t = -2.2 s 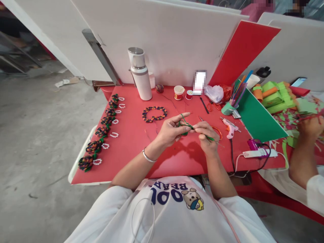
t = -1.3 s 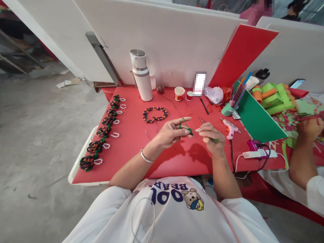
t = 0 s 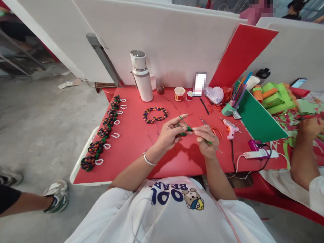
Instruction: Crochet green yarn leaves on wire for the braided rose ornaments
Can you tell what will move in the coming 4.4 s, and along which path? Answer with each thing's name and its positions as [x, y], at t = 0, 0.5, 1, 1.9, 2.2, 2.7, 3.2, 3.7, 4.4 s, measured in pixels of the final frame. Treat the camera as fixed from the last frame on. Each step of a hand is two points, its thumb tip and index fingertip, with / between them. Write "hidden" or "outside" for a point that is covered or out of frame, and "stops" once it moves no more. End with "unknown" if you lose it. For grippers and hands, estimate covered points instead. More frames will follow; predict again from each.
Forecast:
green-handled crochet hook: [206, 141] [212, 144] [218, 140] [207, 140] [207, 138] [207, 138] [211, 136] [212, 136] [209, 139]
green yarn crochet leaf piece: [187, 130] [189, 132] [191, 138] [193, 134] [191, 132] [191, 134] [189, 134] [189, 133] [186, 131]
left hand: [189, 128]/[188, 115] [189, 131]/[191, 118] [192, 136]/[199, 126] [193, 132]/[194, 120] [192, 130]/[192, 119] [193, 134]/[191, 118] [191, 134]/[191, 119] [190, 134]/[191, 119] [185, 133]/[191, 119]
right hand: [196, 139]/[194, 134] [199, 144]/[197, 137] [209, 144]/[203, 141] [201, 138]/[197, 133] [200, 137]/[195, 134] [199, 137]/[196, 134] [204, 136]/[198, 135] [203, 136]/[198, 135] [197, 136]/[194, 135]

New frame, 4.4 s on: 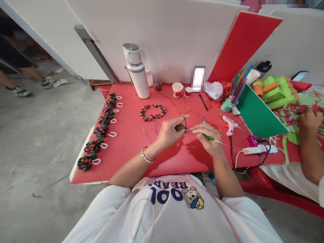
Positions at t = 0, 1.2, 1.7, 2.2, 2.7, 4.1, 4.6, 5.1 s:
green-handled crochet hook: [207, 136] [203, 139] [201, 140] [198, 143] [196, 141] [202, 140] [200, 139] [202, 141]
left hand: [183, 130]/[189, 116] [186, 127]/[186, 113] [188, 129]/[186, 114] [188, 126]/[186, 113] [184, 121]/[184, 113] [187, 126]/[186, 116] [186, 126]/[184, 115] [184, 126]/[183, 114]
right hand: [195, 134]/[191, 133] [193, 134]/[190, 131] [190, 135]/[187, 132] [188, 137]/[186, 132] [188, 135]/[184, 130] [191, 137]/[188, 132] [189, 136]/[185, 132] [189, 137]/[186, 134]

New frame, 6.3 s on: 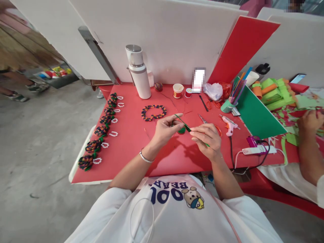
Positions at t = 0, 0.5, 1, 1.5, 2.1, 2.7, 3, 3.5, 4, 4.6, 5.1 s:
green-handled crochet hook: [204, 142] [202, 144] [205, 139] [204, 136] [203, 136] [200, 134] [199, 132] [200, 132] [201, 132] [203, 134] [204, 135]
green yarn crochet leaf piece: [183, 130] [183, 129] [184, 130] [187, 130] [191, 131] [193, 129] [193, 130] [192, 128] [191, 130] [189, 132] [187, 132]
left hand: [186, 125]/[183, 115] [187, 126]/[183, 113] [184, 127]/[184, 114] [188, 128]/[188, 115] [189, 129]/[191, 119] [191, 126]/[188, 113] [190, 128]/[189, 115] [189, 127]/[187, 111] stops
right hand: [192, 137]/[189, 133] [191, 136]/[187, 132] [194, 134]/[190, 133] [194, 133]/[190, 130] [200, 136]/[194, 132] [200, 132]/[195, 129] [202, 130]/[196, 128] [201, 130]/[197, 127] [201, 130]/[197, 128] [202, 131]/[197, 130] [202, 132]/[197, 131]

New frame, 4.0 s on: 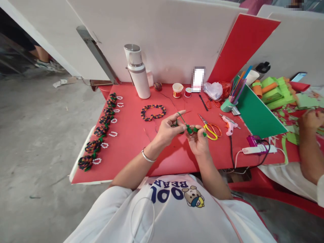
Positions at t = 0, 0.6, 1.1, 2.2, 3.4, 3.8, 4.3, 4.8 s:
green-handled crochet hook: [200, 132] [202, 134] [203, 135] [209, 137] [206, 136] [208, 135] stops
green yarn crochet leaf piece: [191, 130] [188, 132] [187, 131] [185, 136] [189, 132] [187, 134] [187, 132] [186, 131]
left hand: [188, 128]/[185, 111] [188, 130]/[185, 110] [188, 130]/[185, 110] [188, 134]/[189, 114] [192, 131]/[189, 112] [190, 133]/[190, 116] [190, 130]/[188, 115] [187, 130]/[187, 114]
right hand: [201, 129]/[196, 128] [202, 131]/[197, 129] [201, 132]/[197, 131] [202, 138]/[200, 136] [201, 134]/[196, 131] [203, 133]/[198, 133] [204, 132]/[199, 131] [203, 131]/[198, 131]

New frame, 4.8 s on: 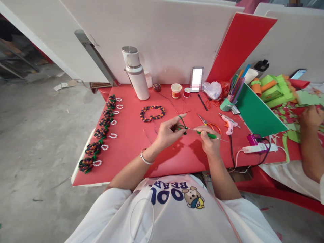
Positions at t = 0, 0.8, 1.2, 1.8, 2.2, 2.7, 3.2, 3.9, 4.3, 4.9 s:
green-handled crochet hook: [209, 135] [205, 137] [200, 143] [196, 143] [196, 143] [198, 143] [200, 145] [204, 146] [204, 147] [208, 141]
right hand: [201, 131]/[197, 131] [196, 133]/[192, 131] [191, 137]/[188, 133] [187, 137]/[185, 133] [187, 137]/[184, 133] [186, 137]/[183, 133] [189, 139]/[186, 136] [192, 140]/[187, 137] [192, 140]/[188, 137] [196, 136]/[193, 136]

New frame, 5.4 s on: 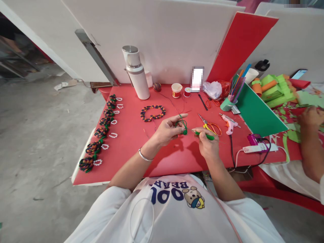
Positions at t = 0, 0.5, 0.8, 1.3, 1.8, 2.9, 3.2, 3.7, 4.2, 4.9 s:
green-handled crochet hook: [207, 136] [206, 136] [206, 135] [206, 134] [205, 134] [205, 144] [208, 144] [211, 143] [212, 141] [203, 140]
green yarn crochet leaf piece: [185, 131] [185, 130] [184, 131] [185, 131] [186, 130] [183, 136] [183, 138] [182, 138] [181, 138] [185, 137]
left hand: [187, 129]/[187, 115] [187, 129]/[186, 113] [187, 127]/[186, 114] [188, 128]/[187, 114] [188, 127]/[186, 113] [183, 130]/[188, 118] [184, 131]/[190, 120] [185, 134]/[191, 122] [184, 134]/[192, 124] [188, 137]/[188, 118]
right hand: [199, 132]/[195, 131] [199, 132]/[195, 130] [200, 130]/[196, 129] [200, 130]/[197, 129] [200, 130]/[197, 129] [193, 143]/[192, 140] [194, 144]/[193, 141] [196, 143]/[194, 140] [200, 140]/[196, 138] [192, 137]/[190, 134]

